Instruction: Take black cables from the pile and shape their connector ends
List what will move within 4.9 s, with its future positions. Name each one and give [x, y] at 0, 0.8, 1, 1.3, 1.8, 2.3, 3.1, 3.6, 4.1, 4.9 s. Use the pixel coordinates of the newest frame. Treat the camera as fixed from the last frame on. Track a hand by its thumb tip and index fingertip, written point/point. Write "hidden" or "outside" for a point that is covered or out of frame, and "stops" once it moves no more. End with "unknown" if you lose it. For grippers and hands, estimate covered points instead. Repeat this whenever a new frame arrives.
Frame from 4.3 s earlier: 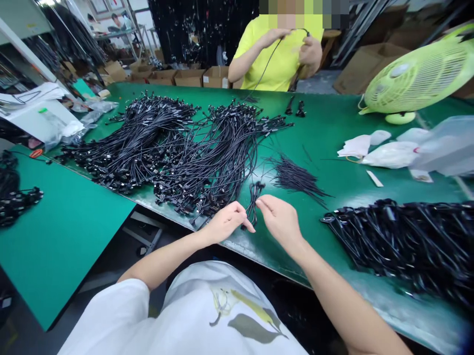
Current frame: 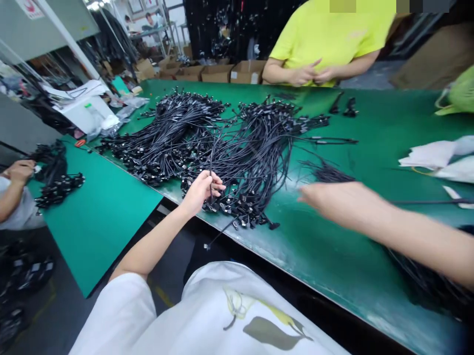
black cable with connectors: [212, 166] [256, 175] [249, 174] [270, 214] [275, 203] [273, 230] [285, 242] [281, 261] [276, 281] [279, 262]
left hand: [216, 176]/[216, 180] [212, 183]/[221, 181] [210, 179]/[217, 179] [274, 216]/[273, 220] [261, 198]/[260, 217] [279, 244]/[270, 253] [284, 234]/[279, 254] [283, 258]/[276, 263] [301, 274]/[281, 289] [300, 251]/[286, 264]

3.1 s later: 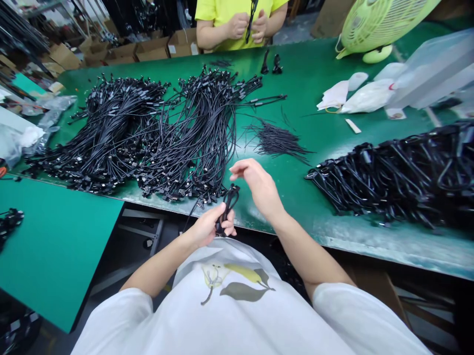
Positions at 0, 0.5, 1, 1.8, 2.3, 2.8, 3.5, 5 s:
black cable with connectors: [227, 208] [239, 223] [236, 242] [236, 225] [233, 179] [237, 177] [220, 211] [214, 199]
black twist tie: hidden hidden hidden hidden hidden [242, 186] hidden [215, 196]
left hand: [228, 201]/[230, 219] [237, 220]/[235, 227] [249, 228]/[240, 247] [247, 210]/[241, 224] [231, 181]/[234, 192] [235, 178]/[239, 178] [230, 204]/[224, 214] [198, 166]/[225, 188]
right hand: [240, 171]/[229, 177] [240, 222]/[244, 217] [246, 242]/[251, 236] [247, 217]/[248, 218] [254, 136]/[255, 141] [249, 178]/[249, 182] [230, 211]/[233, 210] [221, 193]/[224, 203]

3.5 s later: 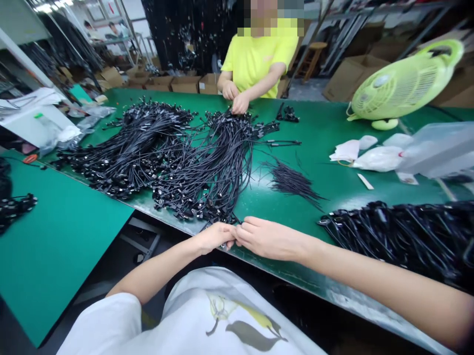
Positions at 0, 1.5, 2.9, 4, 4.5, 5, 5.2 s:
black cable with connectors: [230, 240] [227, 225] [260, 219] hidden hidden hidden hidden
black cable with connectors: hidden hidden hidden hidden hidden [226, 164] [234, 151]
left hand: [241, 234]/[234, 244] [219, 191]/[240, 217] [257, 228]/[252, 236] unknown
right hand: [241, 241]/[243, 241] [236, 222]/[236, 232] [259, 204]/[259, 201] unknown

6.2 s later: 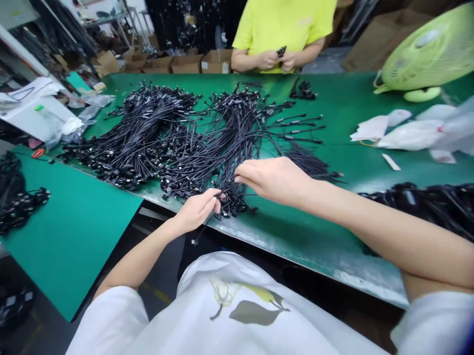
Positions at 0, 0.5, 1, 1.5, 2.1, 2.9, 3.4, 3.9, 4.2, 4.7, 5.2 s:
black cable with connectors: [228, 189] [216, 155] [225, 174] [241, 192] [250, 186] [258, 208] [250, 213] [252, 212] [254, 215] [264, 227] [269, 208]
left hand: [217, 196]/[225, 194] [173, 164]/[185, 159] [212, 172]/[219, 165] [237, 190]/[240, 194] [230, 188]/[236, 202] [255, 205]/[261, 224] [257, 216]/[251, 224] [255, 218]/[246, 221] [258, 225]/[255, 229] [263, 231]/[259, 236] [271, 211]/[266, 221]
right hand: [236, 180]/[241, 183] [272, 182]/[266, 182] [251, 217]/[262, 223] [249, 209]/[257, 215] [257, 176]/[254, 190] [272, 162]/[259, 171] [254, 219]/[260, 218] [263, 217]/[263, 221] [262, 219]/[265, 224] [267, 231]/[271, 230] [301, 191]/[299, 189]

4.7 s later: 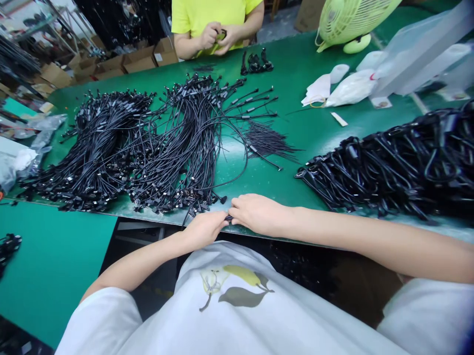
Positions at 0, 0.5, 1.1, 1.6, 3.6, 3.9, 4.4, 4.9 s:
black cable with connectors: [228, 217] [225, 199] [222, 189] [226, 197] [207, 204] [210, 203] [214, 196] [216, 195]
left hand: [227, 221]/[225, 226] [225, 202]/[226, 212] [220, 193]/[224, 203] [225, 197]/[230, 197] [208, 189]/[221, 199] [211, 201]/[217, 205] [209, 198]/[214, 189] [217, 208]/[221, 204]
right hand: [231, 220]/[236, 217] [254, 173]/[254, 171] [286, 149]/[285, 151] [300, 139]/[297, 139] [214, 204]/[217, 211] [217, 199]/[223, 209] [217, 194]/[223, 205] [216, 192]/[214, 181]

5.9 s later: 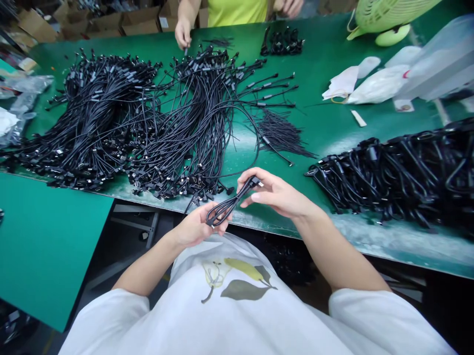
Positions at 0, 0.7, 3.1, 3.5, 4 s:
left hand: [220, 232]/[226, 216] [223, 227]/[225, 213] [279, 213]/[275, 190] [368, 205]/[351, 174] [376, 190]/[374, 175]
right hand: [247, 194]/[241, 182] [242, 169]/[243, 170] unknown

